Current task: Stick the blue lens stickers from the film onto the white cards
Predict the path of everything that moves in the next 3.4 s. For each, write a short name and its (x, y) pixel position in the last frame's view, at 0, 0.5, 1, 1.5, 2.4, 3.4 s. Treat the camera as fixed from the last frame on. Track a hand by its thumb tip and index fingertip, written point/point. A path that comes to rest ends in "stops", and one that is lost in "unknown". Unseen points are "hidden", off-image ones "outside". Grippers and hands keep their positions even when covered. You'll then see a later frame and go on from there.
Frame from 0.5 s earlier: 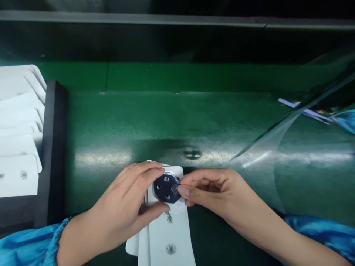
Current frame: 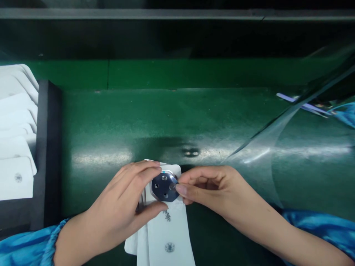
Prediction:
blue lens sticker: (165, 187) (166, 187) (167, 186) (166, 186) (160, 187) (132, 201)
white phone-back card: (168, 219) (168, 219) (168, 219) (168, 219) (168, 219) (149, 220)
left hand: (163, 203)/(163, 172) (162, 203)/(161, 175) (159, 200)/(166, 179) (160, 199)/(162, 174) (156, 197)/(173, 189) (161, 220)/(116, 195)
right hand: (174, 187)/(176, 194) (172, 191)/(175, 191) (173, 188)/(175, 191) (179, 187)/(183, 191) (180, 186)/(179, 178) (184, 240)/(169, 198)

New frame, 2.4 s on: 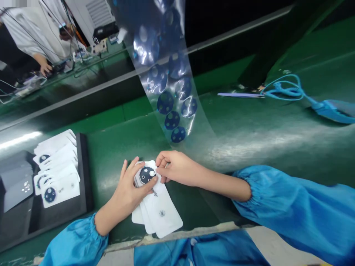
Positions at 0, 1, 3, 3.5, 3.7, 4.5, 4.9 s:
blue lens sticker: (147, 175) (131, 184) hidden hidden hidden hidden hidden
white phone-back card: (156, 198) (143, 198) (67, 191) hidden hidden hidden hidden
stack of white cards with blue stickers: (57, 161) (57, 161) (57, 161) (66, 167) (69, 174) (62, 175) (58, 176)
left hand: (149, 184)/(154, 174) (151, 196)/(121, 181) (73, 198)/(66, 185) (65, 184)/(62, 173) (62, 194)/(59, 178) (61, 186)/(34, 178) (47, 183)/(36, 174)
right hand: (159, 172)/(157, 167) (151, 192)/(151, 179) (116, 211)/(93, 200) (47, 160)/(50, 151) (52, 165)/(54, 157) (56, 192)/(50, 180) (66, 176)/(64, 168)

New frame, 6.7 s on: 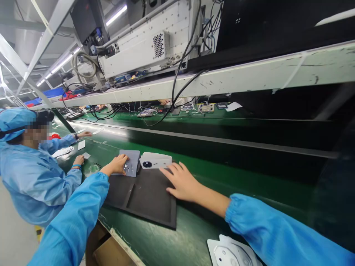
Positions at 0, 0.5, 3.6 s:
left hand: (127, 166)/(128, 160) (126, 162)/(126, 156) (121, 182)/(126, 175)
right hand: (167, 190)/(159, 169) (166, 222)/(157, 210) unknown

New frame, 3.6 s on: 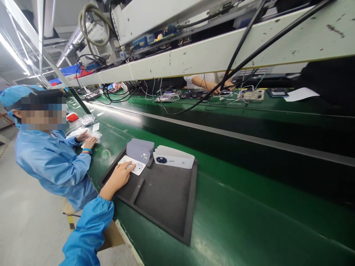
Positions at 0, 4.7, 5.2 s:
left hand: (130, 172)/(135, 166) (134, 160)/(135, 154) (137, 165)/(136, 160)

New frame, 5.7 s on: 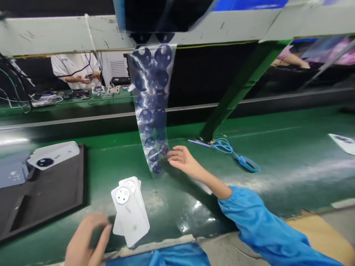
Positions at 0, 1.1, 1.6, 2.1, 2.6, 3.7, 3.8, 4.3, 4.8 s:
clear film strip of blue stickers: (152, 107) (159, 113) (154, 113) (150, 153) stops
blue lens sticker: hidden (162, 181) (167, 191) (142, 197) (129, 194) (131, 197) stops
right hand: (170, 161)/(174, 149) (169, 181)/(165, 185) (173, 191)/(173, 186) (145, 193)/(148, 193) (133, 191)/(133, 185) (135, 193)/(139, 192) stops

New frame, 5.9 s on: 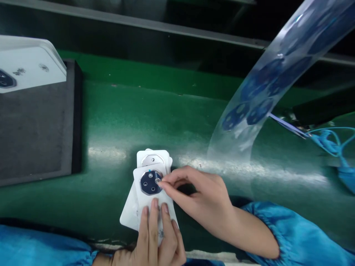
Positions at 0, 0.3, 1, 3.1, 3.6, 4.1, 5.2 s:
blue lens sticker: (151, 183) (152, 183) (152, 183) outside outside outside hidden
white phone-back card: (156, 208) (156, 208) (156, 208) outside (3, 81) (4, 82) hidden
left hand: (173, 235)/(172, 225) (175, 232)/(174, 226) (172, 231)/(171, 231) (66, 85)/(51, 76) (52, 89)/(33, 82) (53, 94)/(36, 90) (252, 167)/(225, 61)
right hand: (163, 182)/(167, 187) (167, 188)/(164, 188) (166, 215)/(155, 190) unknown

